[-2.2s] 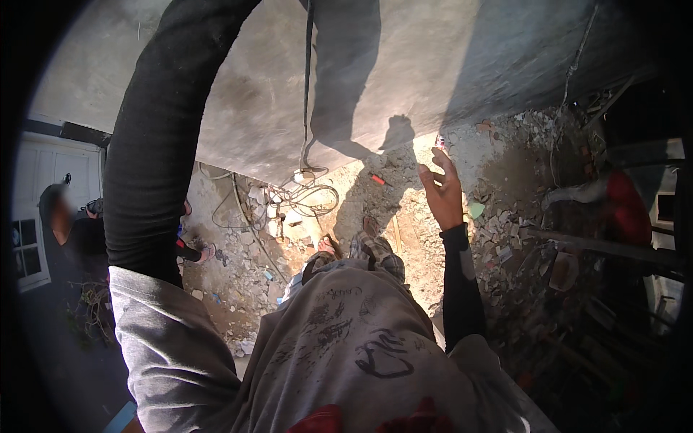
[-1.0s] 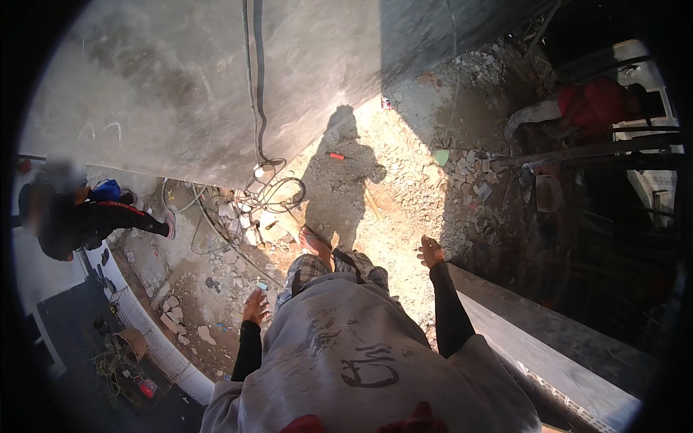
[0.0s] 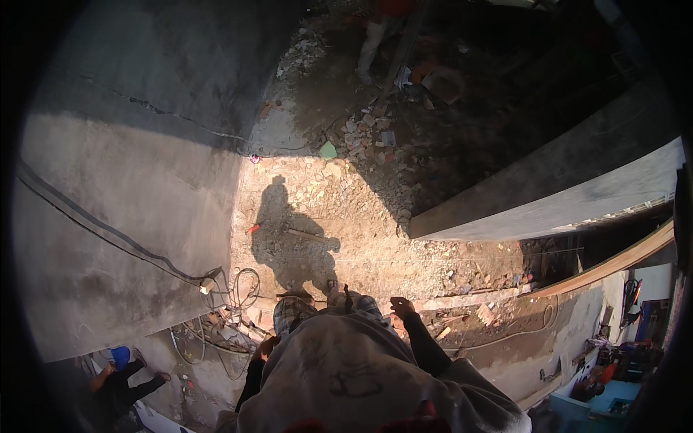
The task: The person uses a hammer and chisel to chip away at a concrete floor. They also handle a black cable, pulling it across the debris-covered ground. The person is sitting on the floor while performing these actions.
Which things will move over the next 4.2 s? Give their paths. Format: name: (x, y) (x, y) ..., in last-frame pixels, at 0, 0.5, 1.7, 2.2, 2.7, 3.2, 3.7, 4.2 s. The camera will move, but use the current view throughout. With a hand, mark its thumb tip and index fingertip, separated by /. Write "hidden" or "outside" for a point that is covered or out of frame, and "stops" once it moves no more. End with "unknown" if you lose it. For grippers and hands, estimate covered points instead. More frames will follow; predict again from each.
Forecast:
left hand: (279, 342)/(278, 336) (284, 342)/(282, 341) (254, 342)/(250, 339) (237, 329)/(240, 324) (247, 322)/(247, 319) (235, 342)/(233, 341) (231, 304)/(231, 305) (252, 231)/(242, 221)
right hand: (391, 303)/(390, 299) (402, 291)/(402, 291) (341, 313)/(341, 307) (311, 324)/(332, 321) (327, 314)/(339, 318) (328, 327)/(335, 335) (320, 265)/(324, 266) (310, 249)/(310, 233)

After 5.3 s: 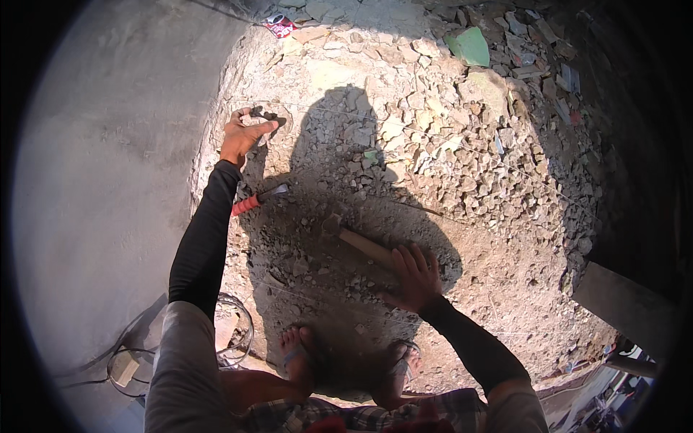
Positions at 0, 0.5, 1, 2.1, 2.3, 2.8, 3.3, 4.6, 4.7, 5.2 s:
chisel with red-orange grip: (254, 201) (254, 201) (254, 201) (254, 201) (254, 201) (254, 201) hidden (229, 167) (225, 159) (231, 133)
hammer with wooden handle: (366, 246) (366, 246) (366, 246) (366, 246) (366, 246) (369, 250) (344, 254) (193, 262) (160, 262) (200, 228)
small concrete chunk: (258, 120) (277, 130) (338, 224) hidden hidden hidden hidden hidden hidden hidden
left hand: (276, 124)/(258, 114) (273, 123)/(283, 127) (344, 203)/(350, 201) (255, 245)/(253, 226) (237, 254)/(232, 239) (246, 255)/(235, 238) (260, 212)/(256, 202) (221, 164)/(223, 164) (217, 160)/(220, 157) (209, 188)/(215, 178)
right hand: (379, 296)/(395, 252) (380, 297)/(396, 252) (359, 225)/(380, 198) (585, 213)/(595, 194) (578, 223)/(589, 203) (403, 274)/(413, 245) (388, 279)/(388, 255) (229, 283)/(243, 285) (204, 285)/(225, 276) (225, 243)/(245, 266)

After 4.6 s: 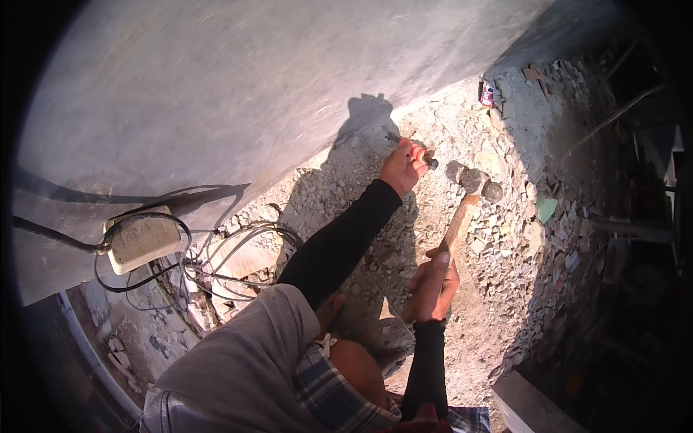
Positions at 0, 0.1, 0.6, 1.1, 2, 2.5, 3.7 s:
chisel with red-orange grip: (415, 152) (417, 144) (435, 134) (435, 134) (435, 134) (425, 135) (434, 153)
hammer with wooden handle: (458, 227) (491, 223) (435, 194) (631, 281) (478, 250) (480, 242) (509, 228)
left hand: (409, 142)/(414, 145) (409, 135)/(416, 138) (369, 138)/(375, 135) (385, 224)/(386, 224) (397, 197)/(391, 202) (421, 127)/(426, 139) (432, 144)/(430, 148)
right hand: (447, 255)/(426, 257) (480, 255)/(457, 251) (428, 217)/(416, 241) (609, 264)/(593, 270) (475, 268)/(484, 263) (475, 263)/(479, 261) (486, 246)/(482, 244)

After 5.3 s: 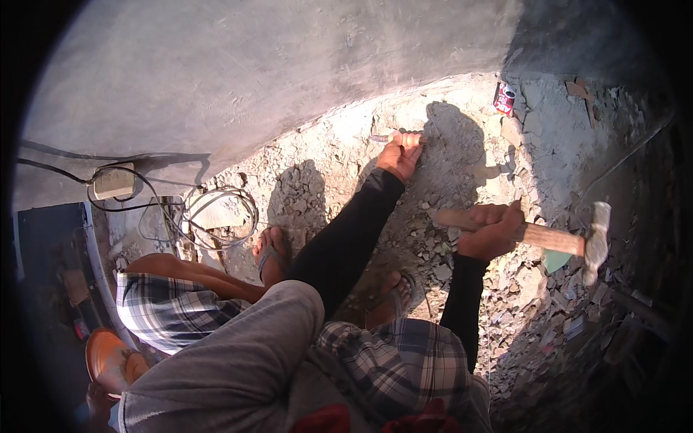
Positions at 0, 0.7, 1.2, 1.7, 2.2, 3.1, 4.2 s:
chisel with red-orange grip: (398, 139) (398, 141) (396, 139) (380, 139) (394, 138) stops
hammer with wooden handle: (541, 236) (483, 206) (475, 203) (468, 198) (479, 204) (444, 205) (530, 194)
right hand: (515, 213)/(502, 226) (462, 223)/(459, 239) (460, 218)/(463, 227) (466, 216)/(467, 229) (475, 213)/(474, 223) (456, 211)/(455, 221) (495, 216)/(495, 229)

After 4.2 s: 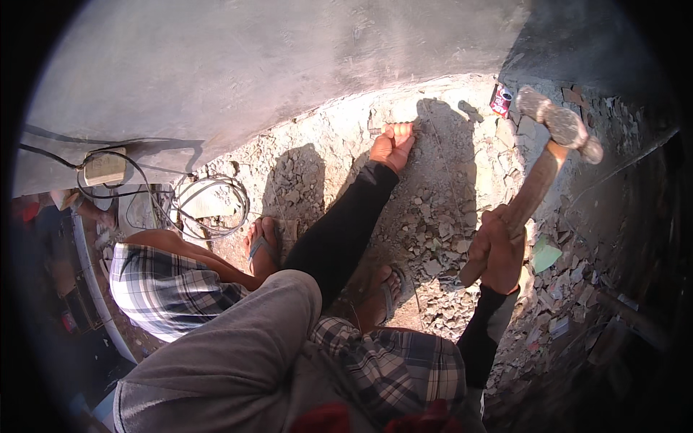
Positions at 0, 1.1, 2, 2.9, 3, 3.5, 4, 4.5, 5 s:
chisel with red-orange grip: (395, 129) (390, 125) (382, 131) (344, 153) (383, 172) (343, 151) (343, 152) (358, 159) (381, 157)
hammer with wooden handle: (531, 193) (601, 250) (429, 227) (439, 283) (439, 283) (439, 283) (439, 283) (397, 251) (418, 247)
long dusty dark cable: (637, 158) (637, 158) (637, 158) (662, 125) hidden (601, 140) (598, 228) (629, 73) (629, 73)
left hand: (387, 129)/(394, 127) (384, 121)/(395, 119) (372, 124)/(391, 121) (342, 133)/(345, 143) (356, 142)/(360, 152) (344, 133)/(346, 142) (349, 133)/(347, 141) (354, 146)/(357, 156) (375, 142)/(381, 148)
right hand: (491, 214)/(490, 226) (554, 220)/(542, 237) (413, 259)/(419, 264) (627, 74)/(628, 77) (617, 85)/(622, 83) (541, 75)/(549, 72) (547, 128)/(582, 138) (386, 265)/(406, 252) (411, 263)/(417, 254)

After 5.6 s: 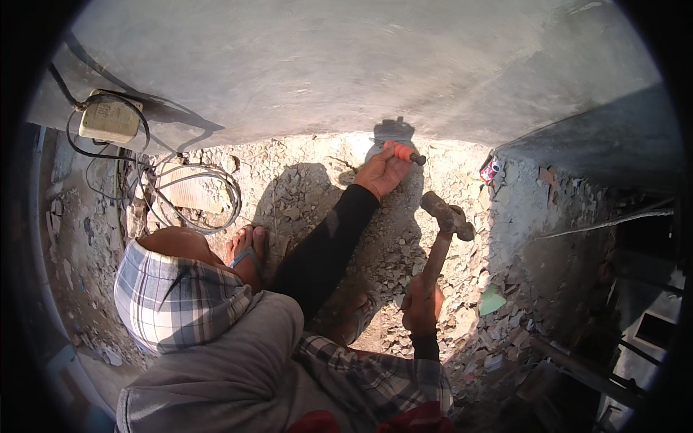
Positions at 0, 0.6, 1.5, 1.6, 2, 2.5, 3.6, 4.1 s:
chisel with red-orange grip: (401, 152) (395, 148) (396, 143) (403, 142) (393, 141) stops
hammer with wooden handle: (436, 258) (437, 211) (570, 290) (431, 207) (609, 301) (640, 306) (640, 290) (669, 294)
right hand: (418, 279)/(412, 289) (423, 236)/(428, 246) (531, 230)/(519, 244) (437, 225)/(438, 233) (591, 241)/(566, 250) (630, 244)/(605, 261) (620, 226)/(597, 235) (663, 243)/(639, 263)

